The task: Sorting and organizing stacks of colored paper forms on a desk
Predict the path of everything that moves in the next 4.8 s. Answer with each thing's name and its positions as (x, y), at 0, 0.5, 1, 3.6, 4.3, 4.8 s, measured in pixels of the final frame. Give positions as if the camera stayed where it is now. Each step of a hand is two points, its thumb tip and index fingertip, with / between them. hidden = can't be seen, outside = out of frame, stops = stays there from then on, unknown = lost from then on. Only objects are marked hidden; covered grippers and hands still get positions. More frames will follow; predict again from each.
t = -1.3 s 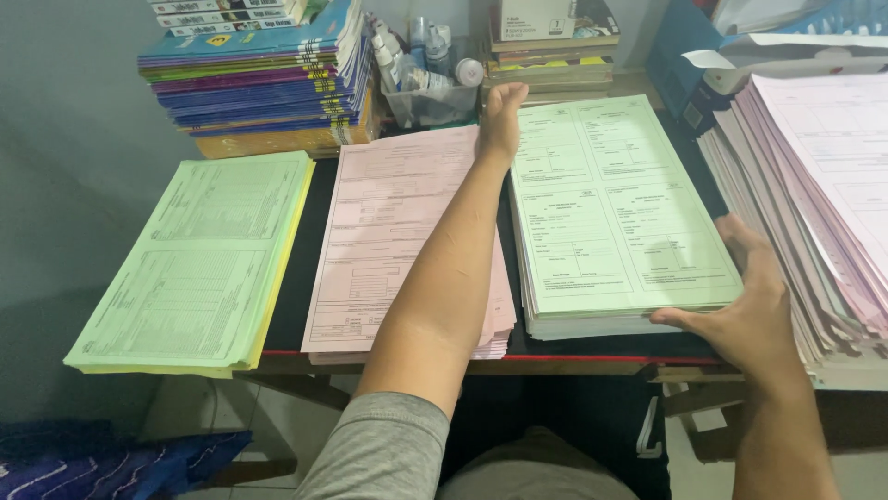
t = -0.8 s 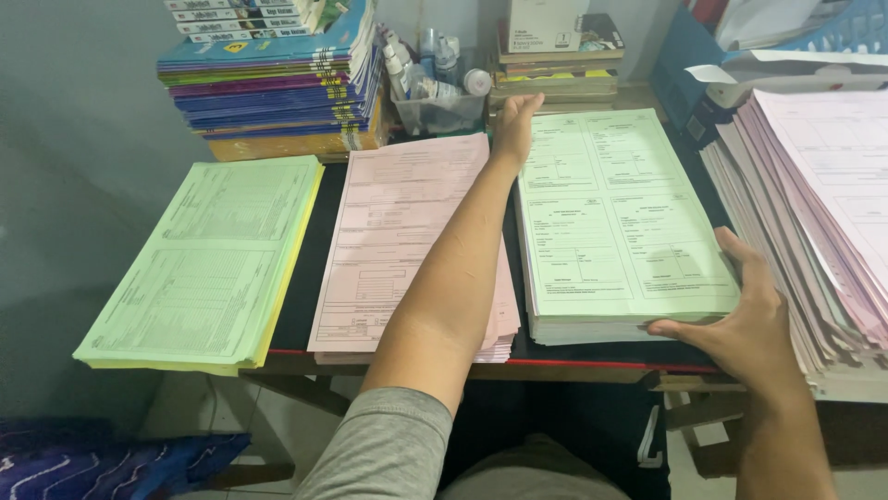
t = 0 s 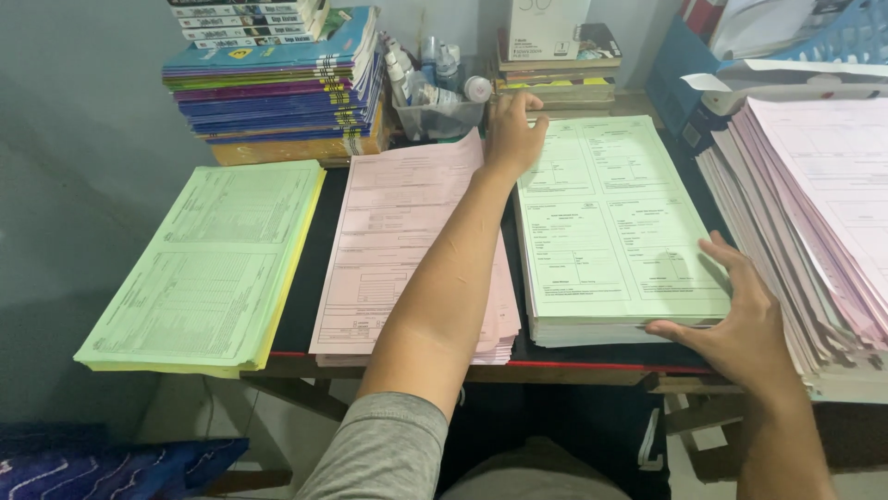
green paper form: (207, 257) (207, 257) (207, 257) (218, 272) (576, 287) (608, 247)
pale pink paper form: (844, 189) (844, 189) (844, 189) (843, 210) (692, 283) (706, 272)
left hand: (539, 116)/(539, 110) (476, 93)/(459, 106) (476, 165)/(475, 175) (160, 322)/(150, 338) (673, 378)/(705, 344) (470, 291)/(465, 300)
right hand: (651, 332)/(698, 246) (652, 332)/(688, 258) (647, 332)/(684, 259) outside (660, 428)/(667, 395) (658, 354)/(656, 342)

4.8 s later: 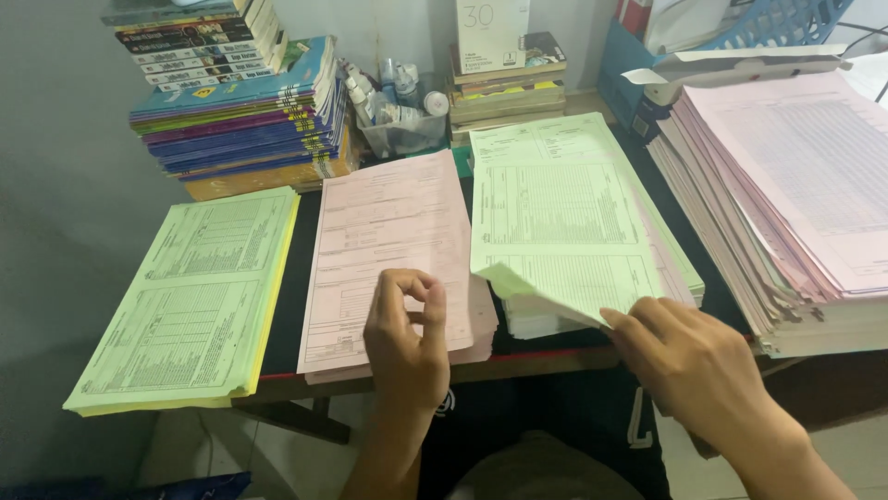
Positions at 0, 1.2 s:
green paper form: (562, 236) (668, 193)
pale pink paper form: (658, 250) (523, 88)
left hand: (431, 290)/(430, 299) (516, 220)/(533, 192)
right hand: (618, 330)/(614, 319) (668, 324)/(701, 381)

